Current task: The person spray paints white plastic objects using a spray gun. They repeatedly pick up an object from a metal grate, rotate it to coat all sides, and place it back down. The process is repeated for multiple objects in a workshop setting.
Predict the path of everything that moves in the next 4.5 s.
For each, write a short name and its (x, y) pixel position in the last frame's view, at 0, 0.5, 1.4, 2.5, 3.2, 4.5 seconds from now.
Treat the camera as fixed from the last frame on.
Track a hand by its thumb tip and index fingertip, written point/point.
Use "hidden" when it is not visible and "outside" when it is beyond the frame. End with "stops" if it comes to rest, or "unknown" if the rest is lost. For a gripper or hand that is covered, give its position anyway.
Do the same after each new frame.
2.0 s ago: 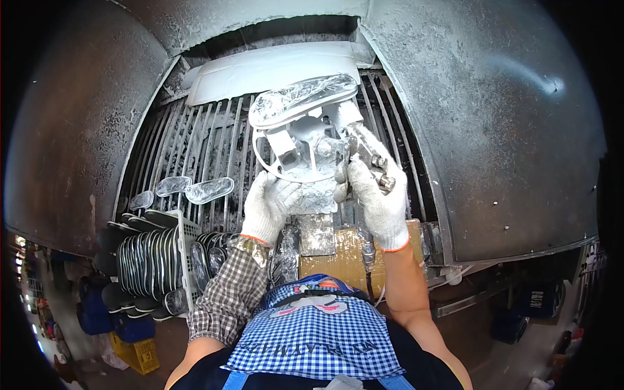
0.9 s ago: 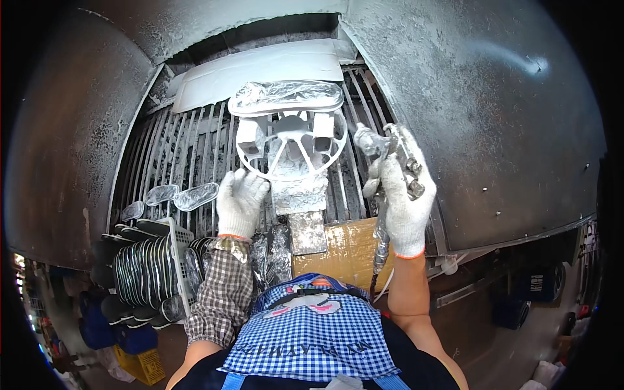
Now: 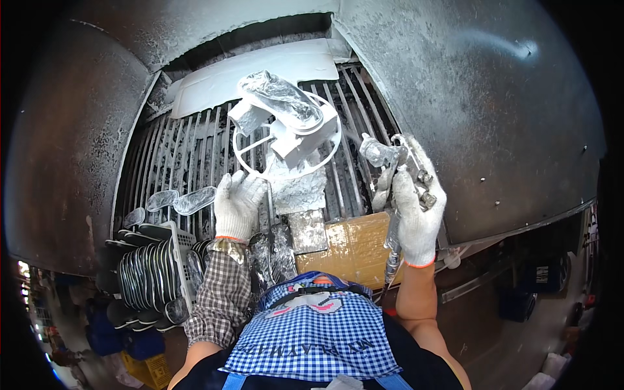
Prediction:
metal spray gun: (399, 168) (379, 171) (367, 141) hidden (377, 234) (380, 239)
plastic-wrapped shoe sole: (281, 100) (278, 102) (271, 101) (282, 96) (257, 103) (196, 157)
left hand: (225, 175)/(244, 172) (205, 165)/(224, 160) (244, 189)/(266, 189) (259, 163)/(268, 155) (256, 149)/(262, 143) (189, 160)/(191, 154)
right hand: (398, 171)/(400, 142) (377, 180)/(381, 144) (365, 140)/(370, 114) (362, 212)/(371, 200) (367, 240)/(377, 220) (369, 248)/(381, 226)

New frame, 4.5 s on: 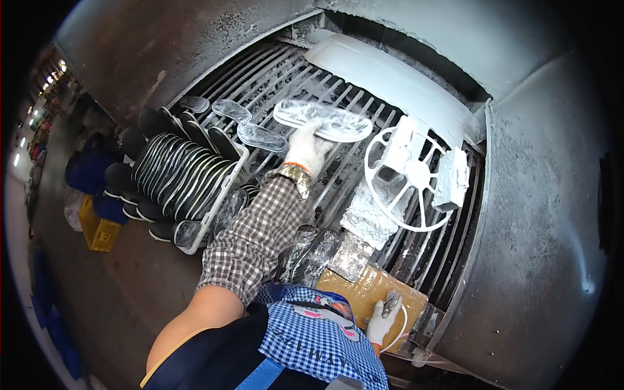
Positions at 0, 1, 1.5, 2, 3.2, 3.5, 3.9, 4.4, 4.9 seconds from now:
metal spray gun: (391, 303) (392, 310) (394, 310) (393, 311) (392, 310) (391, 306) (401, 313) (417, 317) (419, 306)
plastic-wrapped shoe sole: (323, 120) (323, 136) stops
plastic-wrapped shoe sole: (318, 258) (318, 258) (318, 258) (318, 258) (318, 258) (318, 258) (315, 256) (389, 259) (445, 273)
left hand: (319, 119)/(322, 114) (309, 149)/(304, 148) (270, 140)/(263, 138) (266, 143)/(265, 144) (310, 170)/(306, 167) (332, 226)/(334, 207) (325, 239)/(331, 228) (367, 233)/(378, 215) (396, 240)/(421, 242)
right hand: (379, 303)/(399, 294) (381, 313)/(401, 304) (383, 314)/(403, 303) (383, 314)/(403, 304) (381, 310)/(400, 302) (382, 305)/(400, 298) (391, 311)/(411, 307) (409, 314)/(428, 307) (408, 309)/(438, 296)

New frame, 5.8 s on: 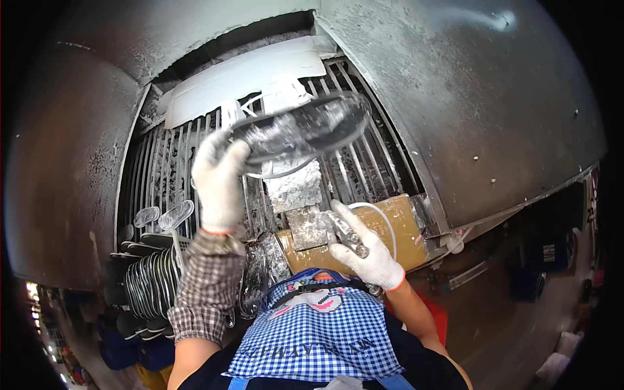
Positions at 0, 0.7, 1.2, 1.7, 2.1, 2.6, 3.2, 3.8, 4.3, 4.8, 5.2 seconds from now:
metal spray gun: (343, 232) (358, 225) (357, 224) (321, 187) (250, 157) (281, 144) (312, 138) (342, 134) (368, 128) (368, 147) (364, 150)
plastic-wrapped shoe sole: (297, 130) (248, 92) (247, 100) (242, 102) (242, 102) (242, 102) (242, 103) (246, 101) (256, 99) stops
left hand: (245, 144)/(240, 127) (212, 96)/(212, 89) (218, 111)/(215, 106) (222, 174)/(216, 164) (275, 181)/(278, 170) (275, 183)/(282, 171) (269, 186)/(274, 169) (254, 185)/(262, 172) (233, 182)/(240, 171) (264, 184)/(273, 175) (242, 183)/(252, 173)
right hand: (333, 251)/(335, 206) (349, 237)/(356, 203) (349, 237)/(354, 204) (314, 200)/(315, 158) (250, 170)/(246, 122) (279, 153)/(283, 113) (305, 145)/(315, 109) (338, 139)/(347, 105) (366, 129)/(375, 100) (367, 149)/(373, 115) (367, 152)/(368, 120)

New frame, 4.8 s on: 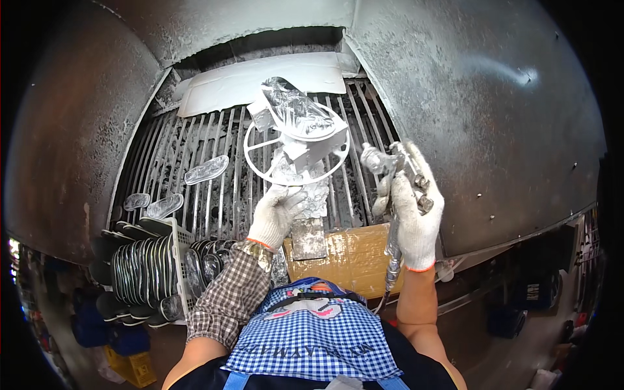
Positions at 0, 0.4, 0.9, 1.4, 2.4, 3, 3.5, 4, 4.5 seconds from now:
metal spray gun: (396, 173) (392, 175) (362, 175) (352, 157) (366, 149) (360, 150) (388, 152) (397, 174) (395, 185)
left hand: (280, 189)/(289, 182) (259, 184)/(270, 176) (236, 172)/(246, 168) (227, 160)/(236, 156) (259, 180)/(268, 177) (267, 185)/(278, 179) (242, 179)/(253, 174) (277, 189)/(286, 185) (256, 184)/(270, 178)
right hand: (398, 174)/(403, 145) (396, 177)/(397, 148) (368, 183)/(366, 149) (348, 163)/(353, 133) (360, 154)/(371, 128) (355, 157)/(363, 127) (386, 155)/(393, 130) (402, 176)/(406, 147) (401, 189)/(406, 158)

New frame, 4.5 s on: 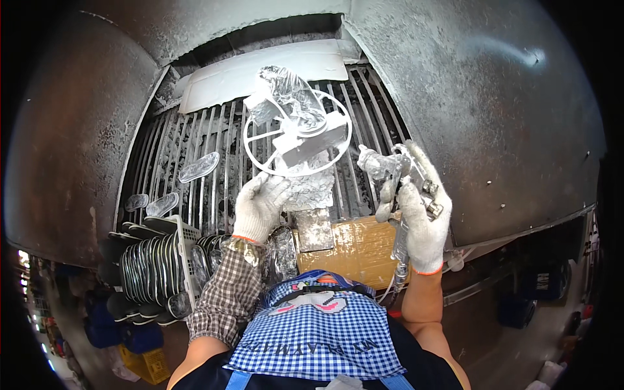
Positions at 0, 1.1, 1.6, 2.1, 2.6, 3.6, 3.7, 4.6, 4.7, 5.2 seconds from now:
metal spray gun: (398, 175) (365, 138) (391, 142) (337, 163) (381, 204) (313, 158) (301, 151) (313, 158) (325, 164) (391, 187)
plastic-wrapped shoe sole: (293, 99) (286, 104) (287, 98) (286, 96) (285, 95) (276, 100) stops
left hand: (257, 177)/(272, 170) (207, 139)/(224, 139) (253, 171)/(261, 174) (262, 176)/(279, 176) (292, 144)/(301, 138) (310, 180)/(309, 165) (312, 183)/(310, 165) (314, 181)/(317, 167) (314, 179)/(316, 168) (302, 107)/(306, 106)
right hand: (404, 179)/(409, 145) (364, 142)/(371, 114) (380, 147)/(398, 113) (334, 181)/(340, 137) (375, 213)/(383, 185) (307, 177)/(315, 130) (297, 167)/(305, 121) (312, 172)/(319, 128) (326, 177)/(334, 134) (390, 192)/(399, 164)

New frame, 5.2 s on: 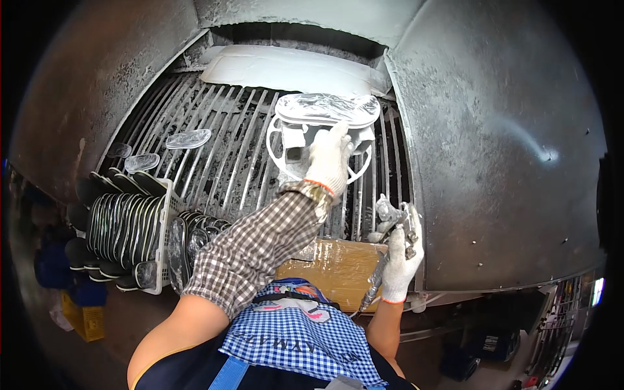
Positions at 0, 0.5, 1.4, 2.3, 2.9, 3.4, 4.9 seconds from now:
metal spray gun: (397, 222) (391, 230) (390, 229) (376, 237) (371, 236) (362, 236) (395, 252)
plastic-wrapped shoe sole: (328, 109) (327, 107) (324, 108) (230, 89) (227, 182) (209, 170) (241, 170)
plastic-wrapped black shoe sole: hidden hidden hidden (264, 255) (264, 255) (264, 255) (333, 99)
left hand: (339, 123)/(339, 123) (345, 108)/(347, 114) (345, 110)/(345, 116) (238, 98)/(240, 98) (226, 184)/(231, 181) (237, 174)/(238, 177) (287, 86)/(292, 76)
right hand: (396, 226)/(409, 205) (390, 233)/(403, 213) (389, 230)/(402, 210) (381, 234)/(392, 216) (374, 237)/(381, 221) (364, 239)/(371, 221) (391, 253)/(402, 238)

